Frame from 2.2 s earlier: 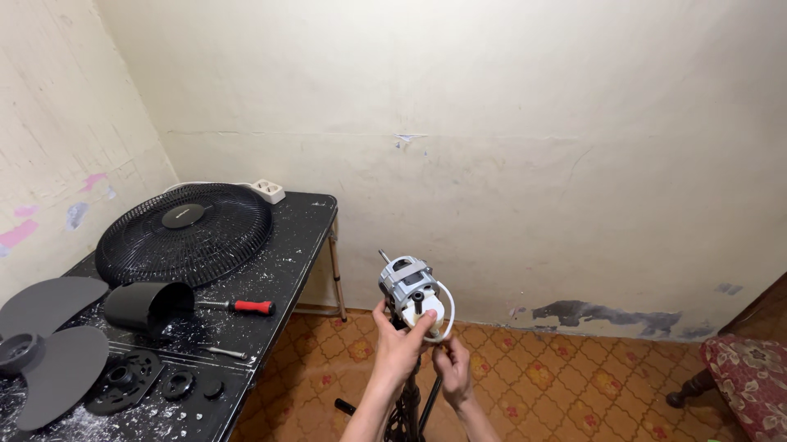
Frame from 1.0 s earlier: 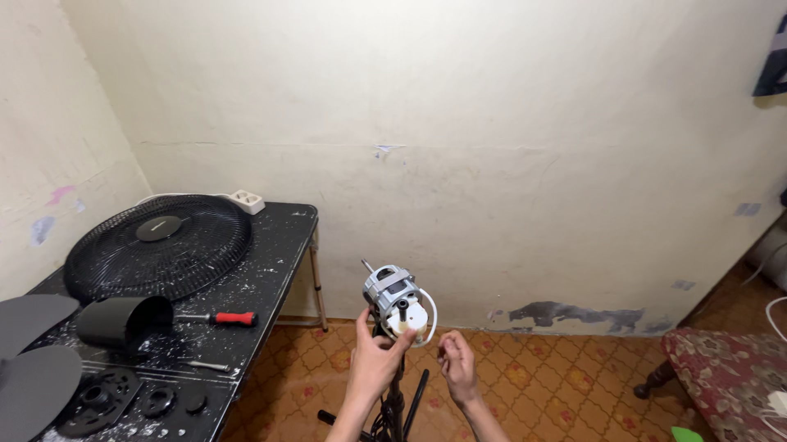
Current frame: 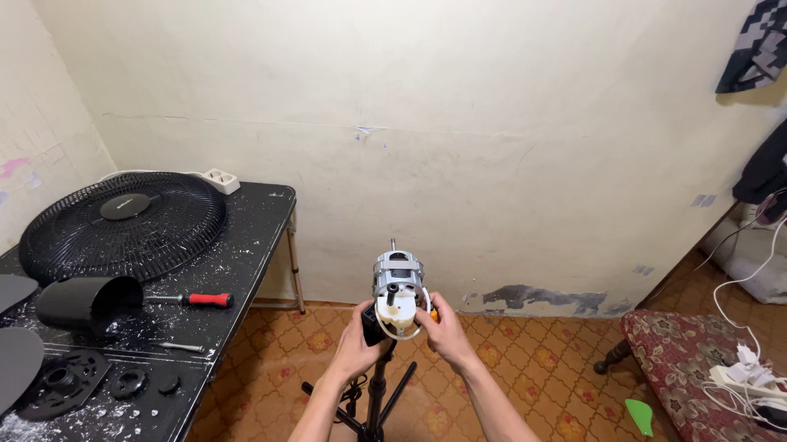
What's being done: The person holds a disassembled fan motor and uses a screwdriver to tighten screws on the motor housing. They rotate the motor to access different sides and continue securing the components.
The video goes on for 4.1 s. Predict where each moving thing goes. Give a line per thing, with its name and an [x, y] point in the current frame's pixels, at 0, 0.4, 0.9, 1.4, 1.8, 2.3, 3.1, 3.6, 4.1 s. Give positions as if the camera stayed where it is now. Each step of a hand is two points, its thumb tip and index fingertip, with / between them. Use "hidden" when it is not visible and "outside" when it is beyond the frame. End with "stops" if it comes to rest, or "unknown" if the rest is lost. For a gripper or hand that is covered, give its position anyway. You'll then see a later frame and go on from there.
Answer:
fan motor with white gearbox: [397, 285] [391, 292] [386, 281] [395, 275] [387, 278] [379, 279] [382, 288] stops
small orange and red screwdriver: [434, 314] [438, 291] [421, 282] [436, 297] [426, 333] [421, 338] [416, 343] [416, 347] [420, 338]
left hand: [387, 339]/[369, 295] [406, 348]/[364, 259] [394, 316]/[361, 271] [410, 313]/[360, 271] [401, 317]/[355, 274] [391, 323]/[337, 275] [393, 345]/[377, 312] [390, 340]/[380, 311] [392, 341]/[386, 315]
right hand: [414, 307]/[418, 309] [423, 294]/[424, 255] [396, 284]/[404, 257] [416, 284]/[423, 270] [412, 311]/[409, 302] [409, 320]/[407, 312] [423, 312]/[407, 311] [421, 316]/[407, 320] [397, 333]/[402, 306]

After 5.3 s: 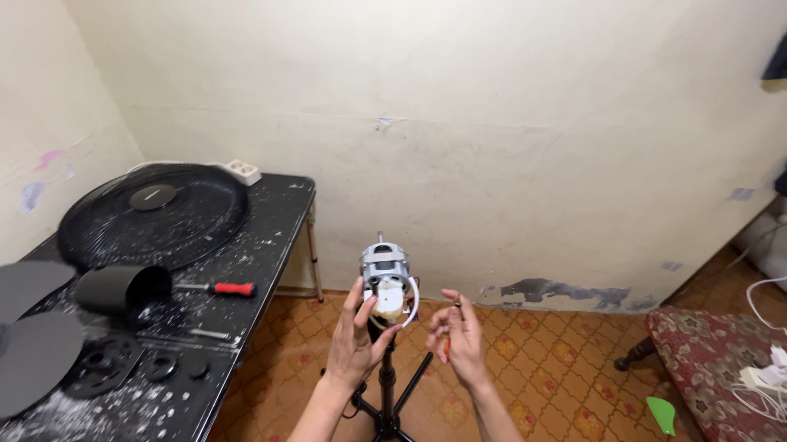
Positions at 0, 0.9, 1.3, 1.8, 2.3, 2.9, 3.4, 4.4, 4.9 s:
fan motor with white gearbox: [386, 276] [392, 300] stops
small orange and red screwdriver: [448, 340] [307, 356] [275, 328] [246, 315] [237, 315] [229, 320] stops
small metal screw: hidden hidden hidden hidden hidden hidden [325, 370] [306, 359] [290, 357]
left hand: [398, 329]/[373, 298] [175, 413]/[174, 399] outside/[151, 420] [160, 435]/[158, 418] [154, 430]/[159, 424] [147, 417]/[155, 414] [321, 365]/[332, 373] [240, 339]/[296, 286] [229, 334]/[283, 285]
right hand: [454, 313]/[443, 294] [309, 359]/[297, 333] [285, 336]/[274, 316] [253, 318]/[254, 310] [248, 316]/[248, 302] [274, 345]/[267, 336] [327, 377]/[325, 363] [341, 380]/[334, 358] [339, 365]/[333, 352]

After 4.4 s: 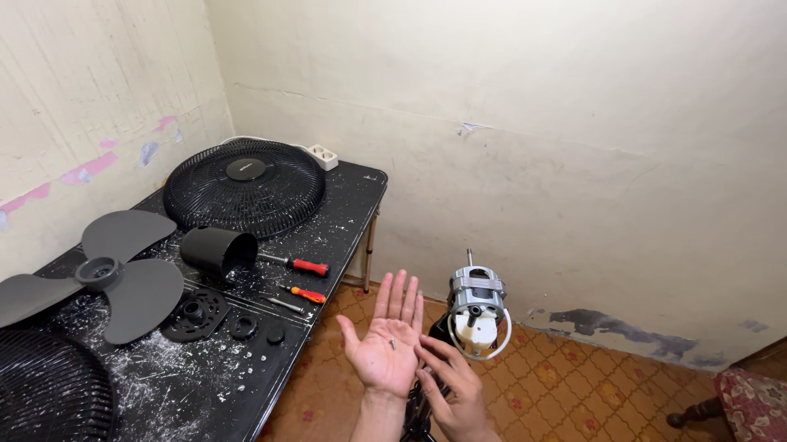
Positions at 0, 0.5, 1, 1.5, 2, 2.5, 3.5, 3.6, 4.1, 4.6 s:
small orange and red screwdriver: [305, 293] [305, 293] [305, 293] [312, 284] [339, 314] [382, 341] [526, 384] [527, 397] [527, 397] [515, 398]
small metal screw: [392, 344] [374, 338] [250, 337] [238, 332] [303, 322] [356, 337] hidden hidden [498, 364] [494, 359]
left hand: [334, 313]/[391, 273] [321, 306]/[375, 269] [192, 315]/[249, 274] [182, 312]/[237, 273] [261, 287]/[315, 259] [337, 291]/[386, 276] [486, 356]/[494, 359] [486, 352]/[497, 354] [491, 356]/[499, 358] [485, 357]/[493, 352]
right hand: [421, 371]/[417, 349] [416, 356]/[413, 343] [324, 303]/[316, 295] [317, 289]/[321, 282] [339, 322]/[322, 307] [380, 348]/[380, 335] [525, 396]/[529, 373] [523, 409]/[534, 376] [526, 415]/[528, 390] [512, 411]/[521, 389]

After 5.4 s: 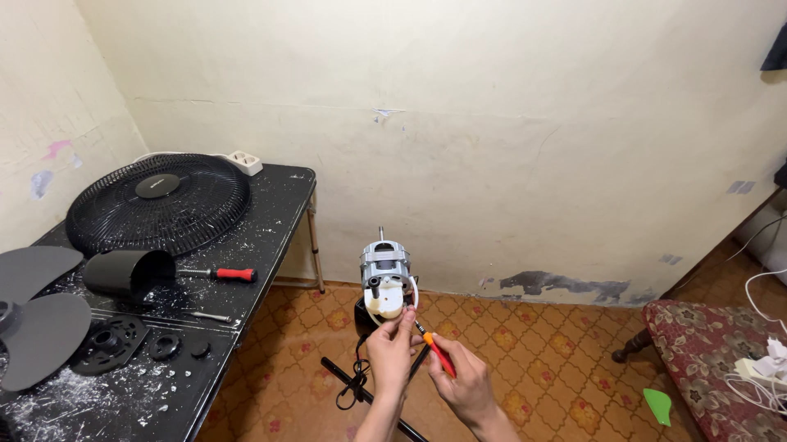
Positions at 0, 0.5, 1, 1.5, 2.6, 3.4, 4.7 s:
small orange and red screwdriver: [435, 349] [422, 340] hidden hidden hidden [418, 321] [426, 341]
left hand: [410, 312]/[414, 311] [404, 310]/[411, 312] [409, 316]/[415, 312] [402, 312]/[416, 318] [399, 318]/[374, 265] [403, 308]/[369, 271] [393, 299]/[360, 260]
right hand: [432, 354]/[436, 337] [417, 347]/[415, 304] [413, 328]/[414, 312] [412, 317]/[412, 309] [403, 300]/[405, 296] [403, 304]/[405, 302] [425, 346]/[423, 307]

